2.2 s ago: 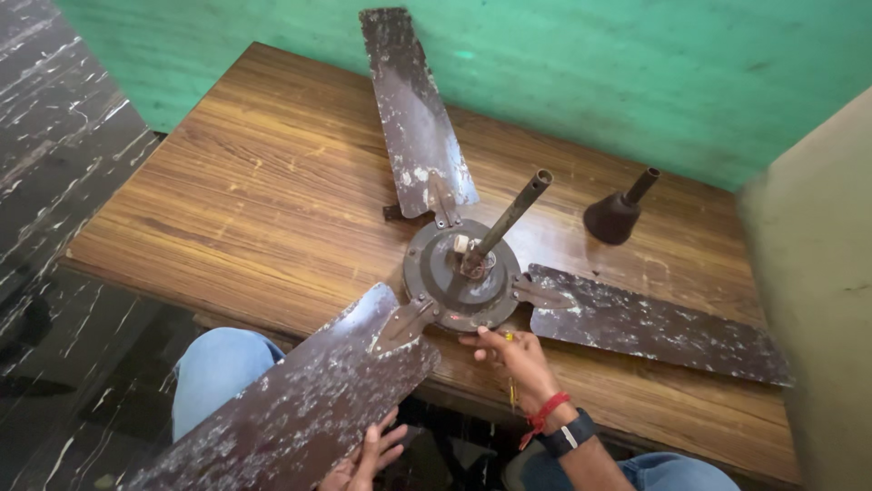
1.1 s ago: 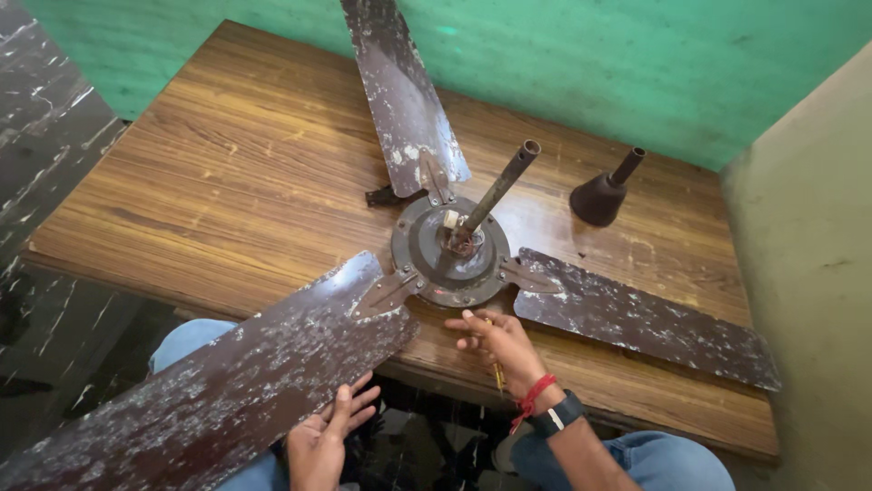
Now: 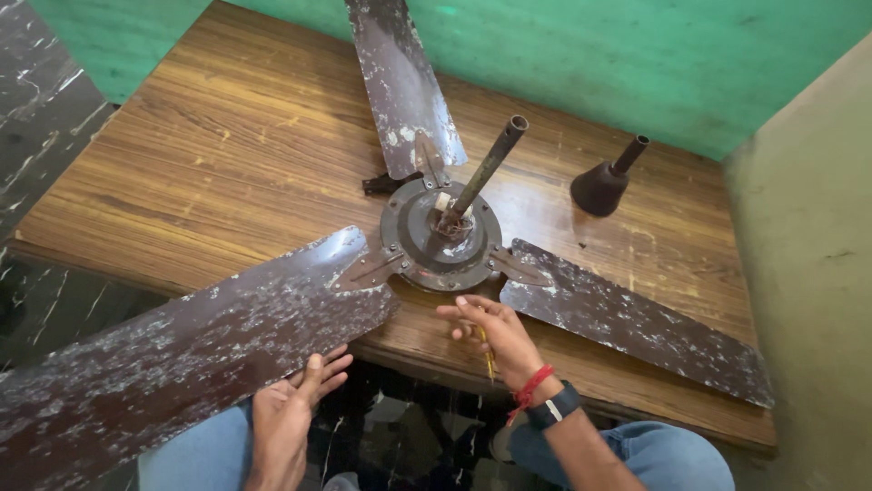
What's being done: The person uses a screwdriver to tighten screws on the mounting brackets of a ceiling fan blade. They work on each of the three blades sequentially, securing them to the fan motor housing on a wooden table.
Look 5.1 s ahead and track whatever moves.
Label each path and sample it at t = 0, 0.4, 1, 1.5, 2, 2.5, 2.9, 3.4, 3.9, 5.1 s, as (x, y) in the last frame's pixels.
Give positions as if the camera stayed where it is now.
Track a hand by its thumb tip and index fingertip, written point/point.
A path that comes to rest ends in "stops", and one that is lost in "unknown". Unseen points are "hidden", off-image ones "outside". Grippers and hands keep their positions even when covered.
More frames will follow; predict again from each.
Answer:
yellow screwdriver: (488, 355) (474, 349) (488, 308) (523, 273) (559, 228) (535, 228) (526, 230) stops
left hand: (315, 354)/(337, 352) (315, 359)/(333, 351) (314, 367)/(333, 358) (326, 372)/(341, 362) (401, 394)/(399, 367) (461, 324)/(479, 273) (468, 313)/(487, 266) (477, 330)/(487, 269) stops
right hand: (462, 301)/(452, 301) (461, 327)/(444, 306) (488, 297)/(478, 270) (540, 263)/(535, 246) (579, 220)/(596, 195) (540, 225)/(556, 196) (529, 229)/(547, 198) (528, 228)/(545, 197) (527, 227)/(543, 197) (524, 224)/(536, 197)

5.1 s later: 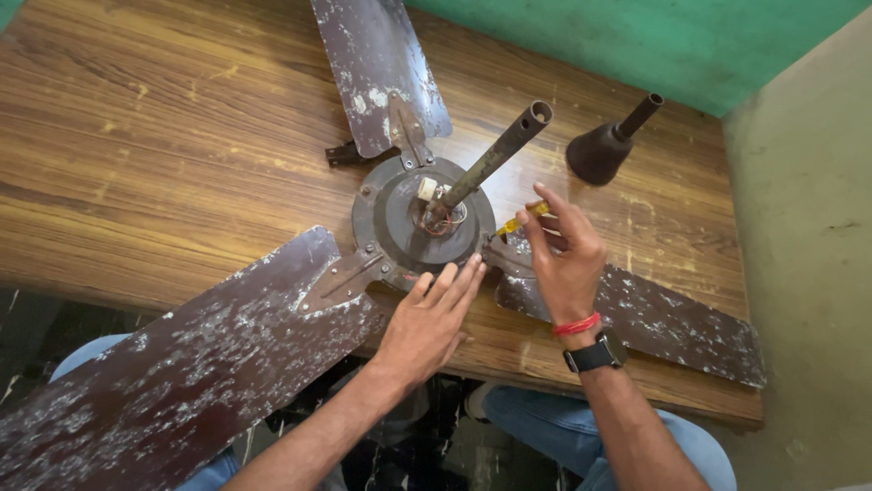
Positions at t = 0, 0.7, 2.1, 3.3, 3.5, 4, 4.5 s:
right hand: (521, 218)/(536, 187) (523, 217)/(535, 190) (523, 226)/(522, 206) (520, 216)/(536, 202) (518, 216)/(528, 201) (515, 217)/(527, 198) (523, 220)/(532, 193)

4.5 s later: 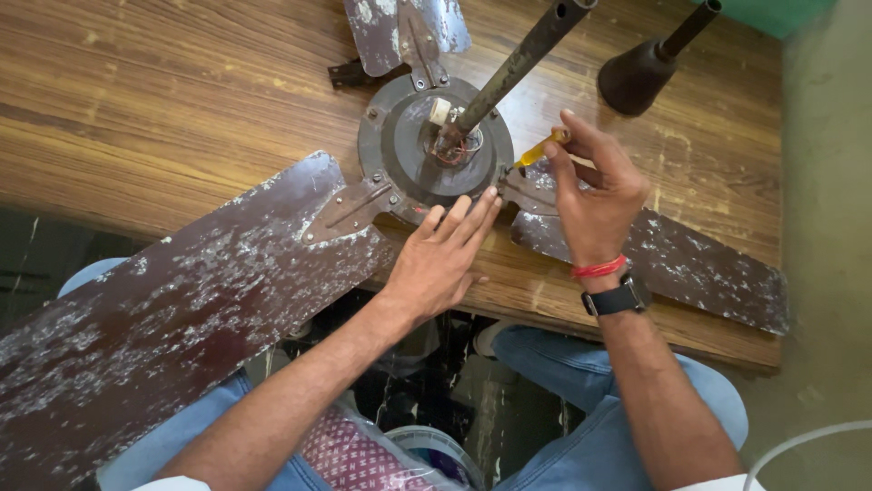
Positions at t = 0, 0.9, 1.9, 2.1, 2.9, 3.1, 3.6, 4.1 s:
left hand: (481, 277)/(490, 200) (484, 277)/(490, 202) (481, 278)/(488, 201) (481, 278)/(490, 201) (470, 231)/(464, 178) stops

